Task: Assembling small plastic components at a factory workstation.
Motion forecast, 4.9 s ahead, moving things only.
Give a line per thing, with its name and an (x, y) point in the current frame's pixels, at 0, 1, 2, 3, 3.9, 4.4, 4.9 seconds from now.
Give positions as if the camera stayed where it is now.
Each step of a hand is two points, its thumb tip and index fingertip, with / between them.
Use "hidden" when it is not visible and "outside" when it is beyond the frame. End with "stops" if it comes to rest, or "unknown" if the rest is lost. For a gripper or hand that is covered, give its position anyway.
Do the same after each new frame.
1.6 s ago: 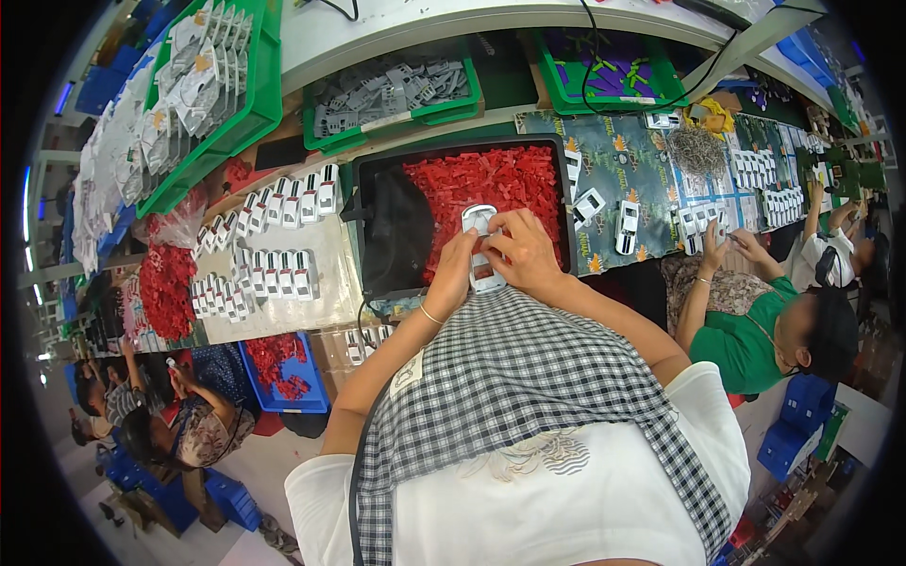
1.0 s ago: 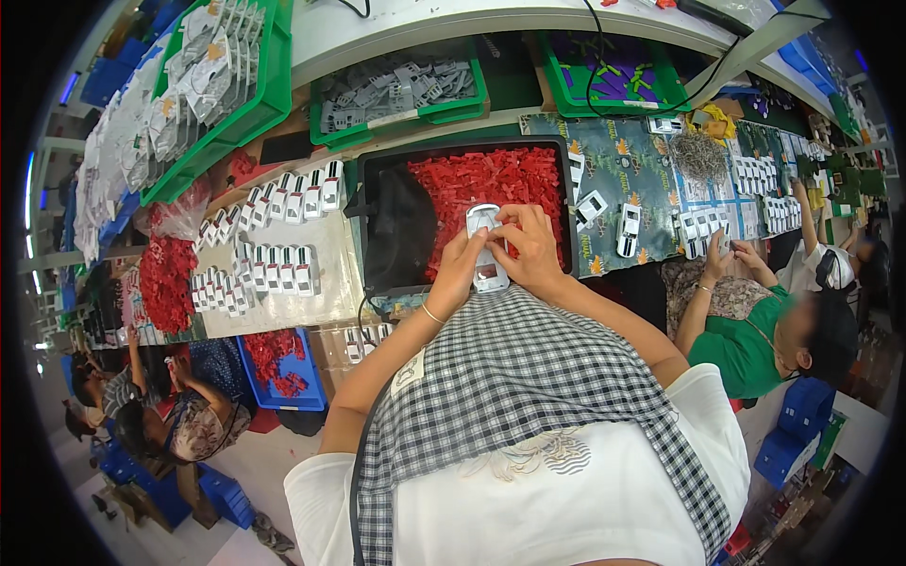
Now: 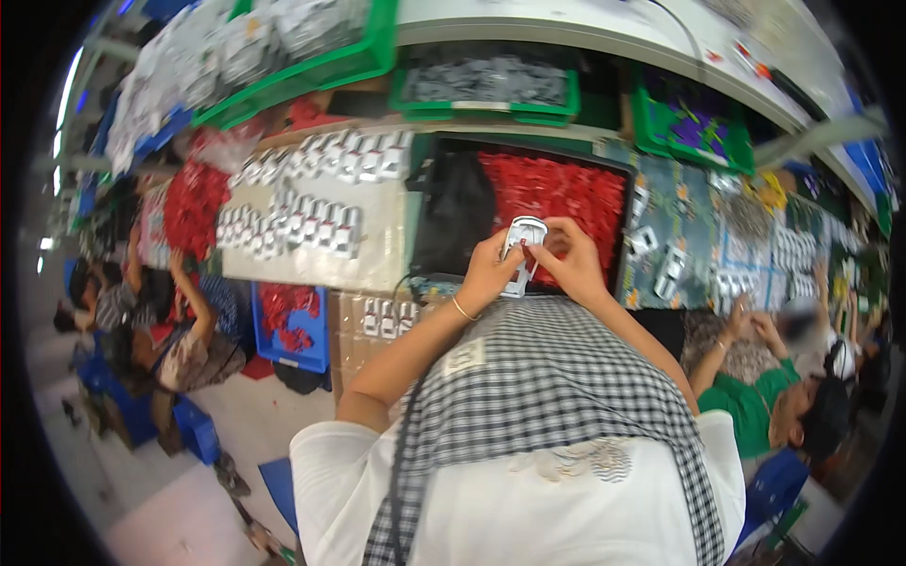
white toy car shell: (521, 255) (358, 218) (362, 234) stops
white toy car shell: (670, 272) (670, 272) (518, 269) (536, 261) stops
left hand: (518, 246)/(522, 240) (367, 226)/(351, 205) (528, 267)/(527, 259) (526, 234)/(540, 244) (524, 238)/(534, 249) (523, 239)/(534, 248) (532, 247)/(538, 244)
right hand: (535, 251)/(542, 227) (631, 276)/(639, 268) (576, 236)/(580, 229) (546, 260)/(549, 250) (537, 283)/(536, 275) (540, 260)/(543, 252) (544, 258)/(545, 247)

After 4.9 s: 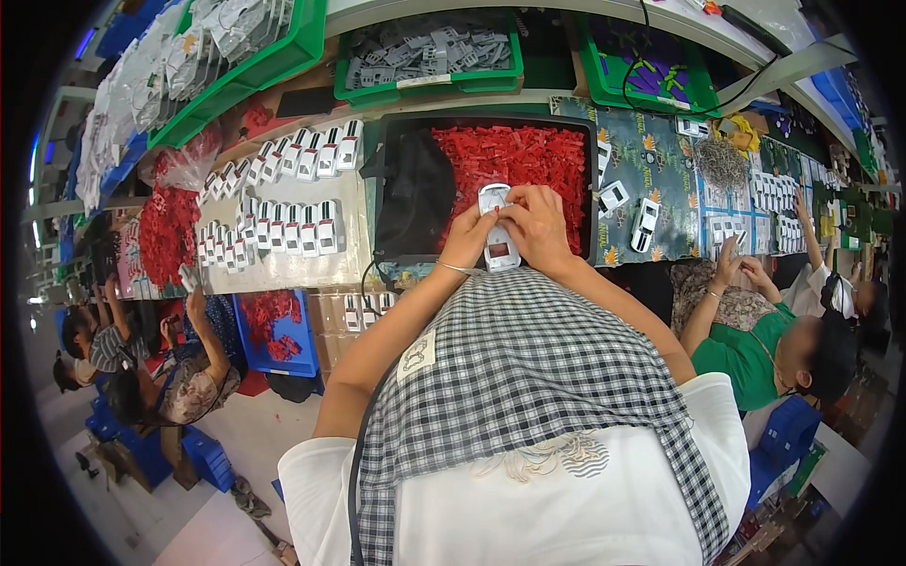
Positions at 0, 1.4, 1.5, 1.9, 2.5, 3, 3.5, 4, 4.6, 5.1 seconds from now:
white toy car shell: (328, 228) (328, 228) (328, 228) (328, 228) (305, 228) (277, 225) stops
white toy car shell: (498, 228) (458, 233) (430, 225) (374, 222) (336, 222) (296, 225) stops
white toy car shell: hidden hidden hidden hidden hidden (664, 217) (648, 218) (609, 196) (477, 223) (480, 225)
left hand: (494, 214)/(502, 211) (452, 223)/(451, 217) (418, 219)/(415, 218) (383, 230)/(359, 210) (348, 222)/(330, 201) (311, 217)/(292, 204) (415, 201)/(414, 173) (533, 230)/(556, 200) (464, 202)/(474, 208) (468, 204)/(480, 209)
right hand: (507, 223)/(506, 211) (469, 227)/(471, 204) (475, 222)/(476, 203) (497, 222)/(493, 214) (491, 217)/(489, 213) (600, 212)/(604, 203) (614, 229)/(636, 217) (598, 225)/(597, 218) (531, 199)/(533, 193) (536, 198)/(536, 196)

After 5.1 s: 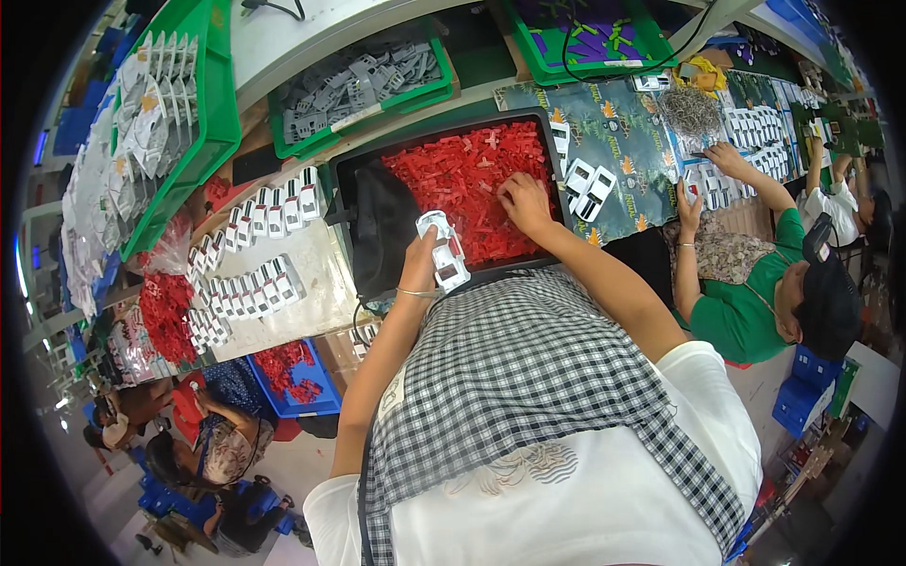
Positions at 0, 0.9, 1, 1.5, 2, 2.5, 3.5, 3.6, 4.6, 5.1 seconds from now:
white toy car shell: (443, 252) (454, 246) (459, 246) (459, 248) (461, 245) (461, 247) (459, 253) (460, 252) (307, 273) (307, 273)
white toy car shell: (596, 194) (596, 194) (596, 194) (596, 194) (596, 194) (596, 194) (596, 194) (596, 194) (584, 177) (411, 266)
left hand: (433, 227)/(447, 227) (434, 217)/(458, 217) (438, 217)/(463, 217) (444, 217)/(468, 217) (443, 218)/(466, 215) (458, 229)/(465, 221) (461, 240)/(462, 229) (459, 240)/(460, 229) (389, 229)/(371, 204) (430, 253)/(415, 231)
right hand: (504, 197)/(503, 196) (469, 257)/(466, 248) (476, 254)/(470, 247) (465, 243)/(466, 234) (468, 242)/(469, 234) (468, 235)/(469, 205) (464, 236)/(464, 215) (461, 237)/(463, 216) (587, 200)/(589, 200) (485, 200)/(487, 187)

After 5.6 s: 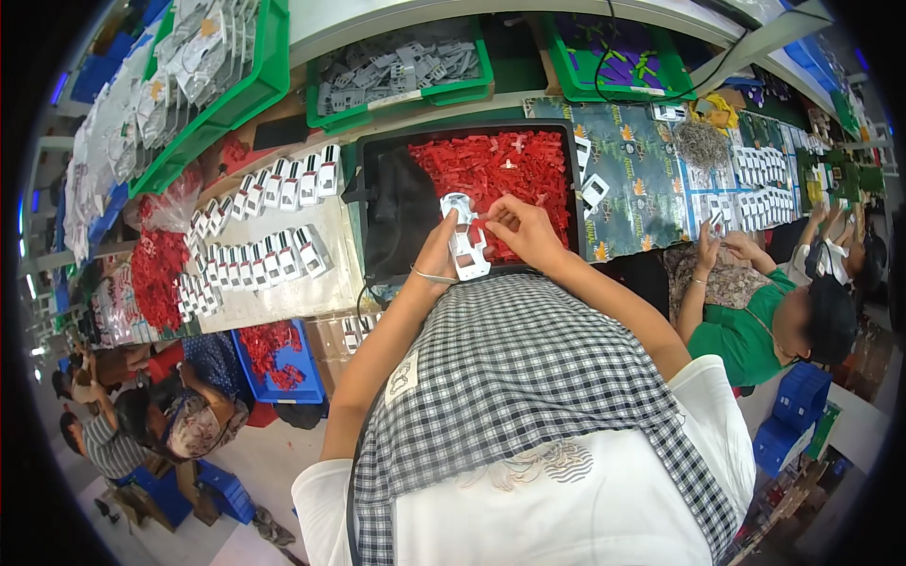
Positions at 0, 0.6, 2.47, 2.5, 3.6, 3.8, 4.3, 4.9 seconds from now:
white toy car shell: (464, 236) (477, 234) (488, 242) (488, 243) (326, 244) (315, 239) stops
white toy car shell: hidden hidden hidden hidden (631, 209) (631, 209) (638, 207) (519, 248)
left hand: (452, 211)/(475, 208) (459, 204)/(486, 203) (486, 229)/(491, 224) (486, 229)/(490, 224) (342, 249)/(338, 234) (328, 248)/(325, 234) (345, 205)/(333, 187) (501, 236)/(499, 230)
right hand: (490, 227)/(492, 217) (501, 225)/(502, 214) (493, 228)/(499, 200) (492, 228)/(498, 200) (569, 227)/(570, 219) (601, 235)/(610, 224) (619, 221)/(627, 221) (539, 211)/(539, 202)

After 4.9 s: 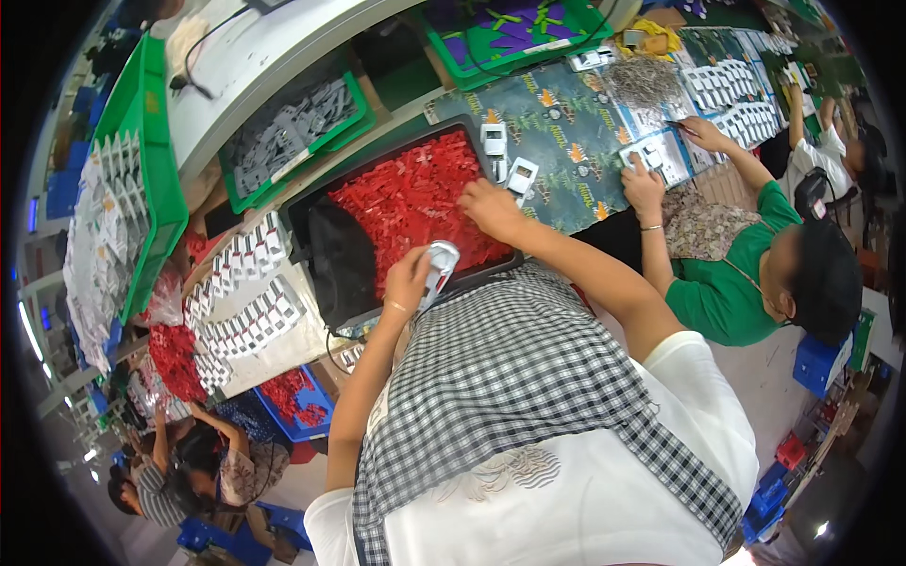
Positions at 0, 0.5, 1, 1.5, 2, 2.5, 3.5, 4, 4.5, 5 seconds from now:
white toy car shell: (436, 272) (421, 262) (429, 250) (424, 249) (423, 259) (420, 264) (400, 288) (355, 379) (336, 382) (336, 382)
left hand: (428, 257)/(428, 250) (400, 244)/(417, 245) (412, 233)/(429, 231) (424, 236)/(431, 229) (425, 243)/(431, 235) (424, 249)/(429, 240) (413, 265)/(406, 258) (359, 372)/(358, 367) (365, 367)/(358, 370) (393, 354)/(393, 346)
right hand: (466, 215)/(466, 205) (453, 211)/(453, 204) (437, 247)/(435, 240) (435, 240)/(435, 232) (436, 251)/(432, 241) (434, 252)/(430, 241) (413, 262)/(408, 242) (405, 258)/(401, 246) (412, 267)/(413, 258) (475, 221)/(476, 214)

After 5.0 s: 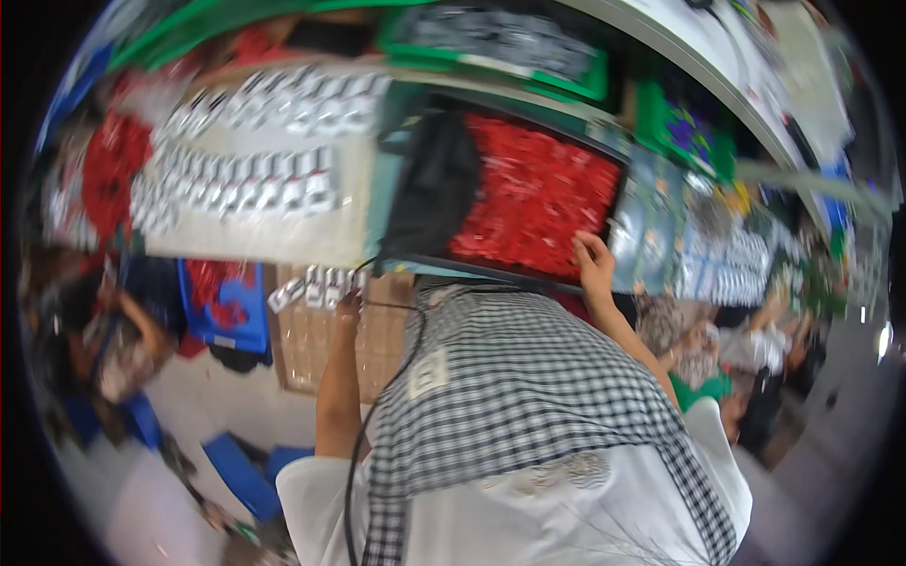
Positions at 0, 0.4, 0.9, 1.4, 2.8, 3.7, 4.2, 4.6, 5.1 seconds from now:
white toy car shell: (620, 232) (620, 232) (634, 244) (585, 239) (586, 256) (579, 272) (564, 274) (334, 187) (359, 181)
left hand: (356, 297)/(358, 289) (304, 265)/(299, 254) (466, 196)/(477, 190) (549, 214)/(555, 219) (543, 217)/(550, 222) (544, 238)/(546, 235) (539, 245)/(535, 236) (327, 178)/(317, 172) (338, 189)/(337, 174)
right hand: (576, 240)/(576, 234) (605, 250)/(632, 240) (613, 248)/(633, 236) (579, 219)/(564, 231) (559, 241)/(562, 235) (562, 246)/(576, 212) (544, 242)/(551, 216) (616, 219)/(622, 212) (601, 205)/(599, 204)

